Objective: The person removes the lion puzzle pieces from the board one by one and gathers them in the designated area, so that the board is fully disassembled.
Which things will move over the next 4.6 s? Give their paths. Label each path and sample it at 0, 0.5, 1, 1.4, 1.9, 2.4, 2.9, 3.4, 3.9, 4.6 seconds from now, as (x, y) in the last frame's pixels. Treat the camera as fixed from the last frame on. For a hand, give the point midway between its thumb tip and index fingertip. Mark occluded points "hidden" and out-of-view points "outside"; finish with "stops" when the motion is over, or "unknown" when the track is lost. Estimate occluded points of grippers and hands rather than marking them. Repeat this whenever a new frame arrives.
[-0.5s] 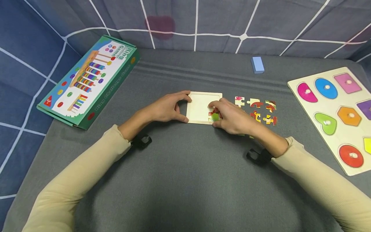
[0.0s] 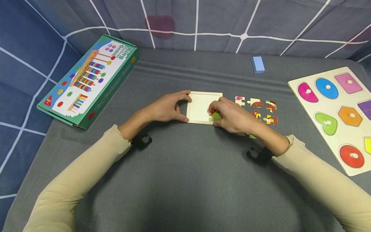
green and red lion jigsaw piece: (215, 116) (214, 116) (215, 112) (216, 111) (223, 114) (229, 116) (237, 117) (251, 124) (271, 132) (271, 136)
right hand: (211, 119) (210, 119) (209, 115) (210, 110) (217, 115) (224, 119) (233, 120) (247, 128) (267, 134) (270, 137)

